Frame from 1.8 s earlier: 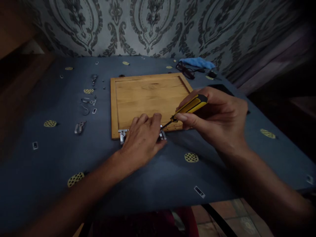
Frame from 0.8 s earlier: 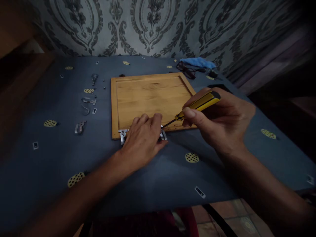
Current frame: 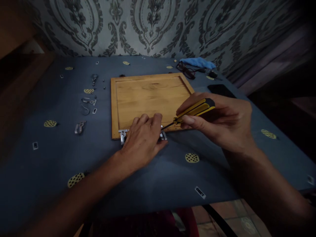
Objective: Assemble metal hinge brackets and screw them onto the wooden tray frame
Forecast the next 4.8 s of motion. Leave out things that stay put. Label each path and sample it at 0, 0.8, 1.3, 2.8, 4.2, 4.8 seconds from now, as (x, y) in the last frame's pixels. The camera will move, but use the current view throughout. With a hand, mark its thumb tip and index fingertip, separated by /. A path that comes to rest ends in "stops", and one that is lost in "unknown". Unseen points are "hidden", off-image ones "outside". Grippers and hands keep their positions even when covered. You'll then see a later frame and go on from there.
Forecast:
right hand: (174, 120)/(181, 120) (169, 121)/(176, 113) (169, 117)/(185, 117) (168, 120)/(181, 118) (179, 109)/(191, 118) (173, 117)/(179, 115)

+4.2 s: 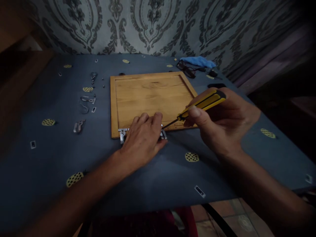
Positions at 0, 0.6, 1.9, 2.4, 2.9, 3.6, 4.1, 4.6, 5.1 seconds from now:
yellow and black screwdriver: (198, 107) (192, 110) (191, 109) (190, 111) (196, 107) (193, 112) stops
right hand: (180, 108)/(192, 116) (173, 116)/(179, 114) (178, 114)/(179, 111) (175, 114)/(183, 117) (181, 107)/(188, 111) (179, 114)/(186, 119) (177, 113)/(183, 114) (177, 116)/(181, 119) (180, 119)/(179, 119)

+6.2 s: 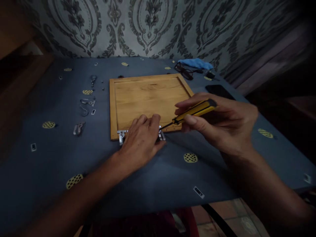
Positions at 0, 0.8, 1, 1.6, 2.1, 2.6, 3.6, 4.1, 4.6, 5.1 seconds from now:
yellow and black screwdriver: (192, 113) (202, 99) (204, 100) (201, 109) (196, 110) (193, 113) (188, 112) (188, 115) (189, 112) (190, 112)
right hand: (178, 115)/(176, 114) (192, 93)/(192, 94) (196, 95)/(195, 96) (192, 107)/(188, 107) (188, 109)/(183, 109) (181, 117)/(175, 109) (176, 124)/(170, 114) (170, 127)/(174, 119) (172, 121)/(173, 115) (177, 120)/(175, 113)

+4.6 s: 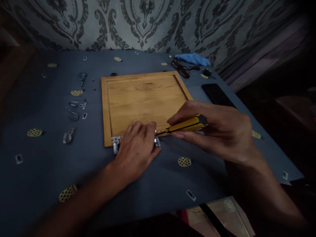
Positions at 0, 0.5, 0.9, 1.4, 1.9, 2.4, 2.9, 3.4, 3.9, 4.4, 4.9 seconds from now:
yellow and black screwdriver: (185, 126) (186, 128) (203, 122) (192, 124) (191, 126) (186, 133) (200, 124) (190, 127) (186, 132) stops
right hand: (167, 135)/(168, 129) (172, 135)/(170, 129) (184, 119)/(189, 123) (173, 125)/(180, 127) (169, 133)/(176, 129) (162, 137)/(170, 136) (174, 124)/(187, 124) (169, 126)/(178, 127) (163, 138)/(169, 134) (166, 141)/(166, 134) (163, 137)/(165, 134)

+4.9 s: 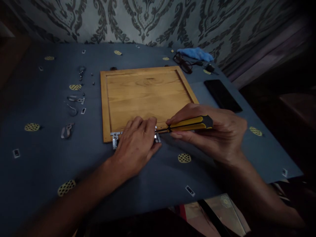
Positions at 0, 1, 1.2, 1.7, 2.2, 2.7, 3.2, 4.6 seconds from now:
yellow and black screwdriver: (186, 125) (192, 103) (180, 96) (163, 100) (163, 102) (162, 104) (173, 105) (163, 105)
left hand: (156, 140)/(156, 123) (155, 140)/(156, 124) (154, 140)/(157, 124) (153, 139)/(156, 123) (151, 141)/(155, 123) (131, 126)/(125, 116) (152, 145)/(154, 127) (152, 141)/(156, 119)
right hand: (164, 132)/(166, 129) (187, 98)/(185, 101) (188, 89)/(178, 91) (175, 93)/(176, 92) unknown

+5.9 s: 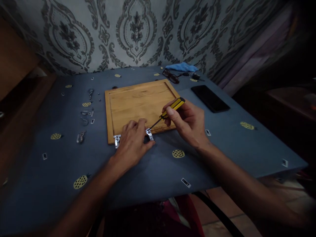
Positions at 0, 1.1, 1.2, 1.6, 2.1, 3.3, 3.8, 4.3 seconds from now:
yellow and black screwdriver: (168, 111) (160, 114) (160, 115) (160, 113) (161, 113) stops
right hand: (166, 107)/(165, 113) (156, 120)/(153, 116) (152, 121)/(155, 117) (151, 119)/(155, 113) (147, 121)/(160, 119) (149, 122)/(161, 123) (155, 119)/(153, 116) (152, 123)/(159, 121)

